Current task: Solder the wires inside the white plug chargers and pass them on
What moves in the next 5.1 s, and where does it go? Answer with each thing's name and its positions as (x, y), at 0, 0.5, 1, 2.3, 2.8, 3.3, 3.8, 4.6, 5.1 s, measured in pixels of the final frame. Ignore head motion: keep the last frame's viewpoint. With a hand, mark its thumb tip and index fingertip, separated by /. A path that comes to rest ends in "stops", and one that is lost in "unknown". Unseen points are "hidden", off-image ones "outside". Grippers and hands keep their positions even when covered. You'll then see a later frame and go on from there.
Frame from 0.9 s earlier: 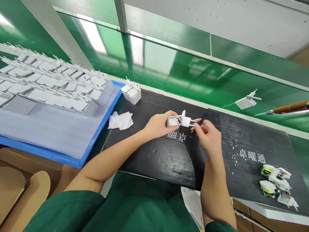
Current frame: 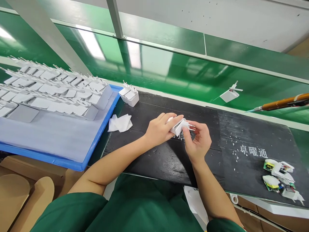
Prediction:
white plug charger: (178, 126) (178, 125) (179, 126) (146, 100) (143, 100) (140, 100) stops
white plug charger: (229, 95) (229, 95) (229, 95) (229, 95) (182, 82) (164, 109) (186, 125) (150, 119) (163, 115)
orange dispensing pen tool: (285, 103) (285, 103) (285, 103) (285, 103) (285, 103) (285, 103) (285, 103) (280, 102) (256, 98)
left hand: (171, 125)/(181, 117) (171, 123)/(181, 115) (173, 125)/(182, 117) (146, 105)/(146, 101) (150, 100)/(150, 98) (176, 114)/(176, 103) (182, 123)/(179, 115) (174, 116)/(173, 108) (177, 124)/(177, 111)
right hand: (184, 128)/(186, 123) (183, 128)/(185, 122) (182, 125)/(180, 119) (184, 118)/(184, 114) (180, 81)/(183, 80) (169, 117)/(174, 101) (175, 126)/(182, 113) (270, 90)/(286, 94) (230, 102)/(253, 88)

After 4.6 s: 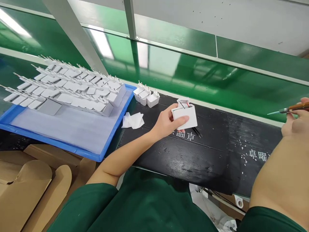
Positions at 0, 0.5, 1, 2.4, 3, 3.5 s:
white plug charger: (184, 117) (188, 116) (187, 115) (190, 118) (196, 125) (183, 111)
orange dispensing pen tool: (297, 108) (274, 103) (260, 115) (266, 121) (277, 134) (270, 118)
left hand: (192, 116)/(187, 109) (190, 124)/(190, 112) (187, 121)/(188, 109) (191, 126)/(192, 113) (199, 134)/(197, 120) (187, 116)/(185, 107)
right hand: (287, 95)/(304, 101) (247, 105)/(271, 93) (223, 134)/(278, 100) (234, 134)/(276, 105) (241, 148)/(281, 118) (269, 139)/(292, 87)

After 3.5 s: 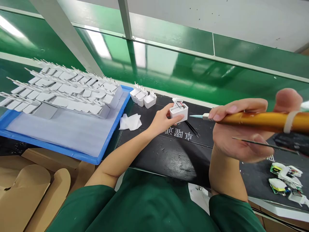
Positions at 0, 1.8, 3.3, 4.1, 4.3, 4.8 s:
white plug charger: (179, 112) (183, 125) (187, 122) stops
orange dispensing pen tool: (261, 121) outside stops
left hand: (183, 117)/(182, 107) (188, 127)/(187, 121) (184, 120)/(191, 105) (188, 125)/(189, 114) (188, 126)/(192, 116) (188, 130)/(194, 117)
right hand: (260, 141)/(282, 90) (247, 114)/(249, 102) (185, 128)/(187, 120) stops

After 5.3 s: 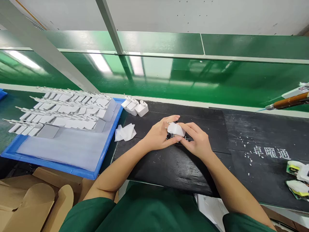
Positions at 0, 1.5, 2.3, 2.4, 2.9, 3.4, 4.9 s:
white plug charger: (142, 109) hidden (146, 110) (150, 110) (156, 123) (94, 175) hidden
white plug charger: (176, 130) (145, 110) (149, 113) (152, 113) (159, 122) (144, 135) hidden
white plug charger: (133, 108) hidden (143, 106) (147, 106) (153, 116) (72, 180) hidden
left hand: (179, 139)/(179, 120) (149, 112)/(133, 96) (153, 117)/(140, 93) (155, 118)/(144, 93) (170, 130)/(150, 93) (62, 121)/(127, 108) (66, 132)/(33, 125)
right hand: (177, 134)/(175, 125) (186, 124)/(180, 120) (183, 126)/(179, 123) (182, 124)/(177, 120) (160, 141)/(162, 110) (183, 130)/(161, 108) unknown

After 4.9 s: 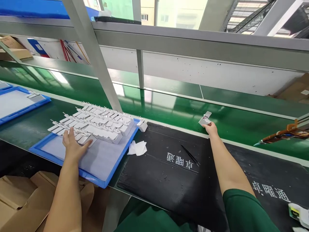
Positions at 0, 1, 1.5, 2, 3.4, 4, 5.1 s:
white plug charger: hidden (195, 148) (181, 142) (179, 149) (183, 148) stops
orange dispensing pen tool: (282, 135) (282, 135) (282, 135) (282, 135) (231, 148) (229, 150) (219, 156)
left hand: (92, 138)/(72, 127) (189, 155)/(194, 153) (188, 149)/(183, 137) (182, 148)/(182, 143) (185, 153)/(185, 143) stops

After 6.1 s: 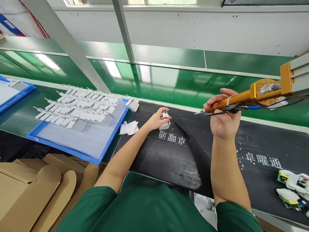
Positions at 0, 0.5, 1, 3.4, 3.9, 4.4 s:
white plug charger: (165, 122) (164, 123) (164, 123) (91, 127) hidden hidden
orange dispensing pen tool: (234, 101) (237, 100) (238, 100) hidden hidden (251, 101)
left hand: (168, 120)/(169, 110) (164, 122)/(168, 110) (166, 124)/(166, 120) (96, 127)/(83, 116) (93, 128)/(62, 125) unknown
right hand: (213, 110)/(222, 90) (215, 111)/(229, 88) (217, 110)/(231, 88) unknown

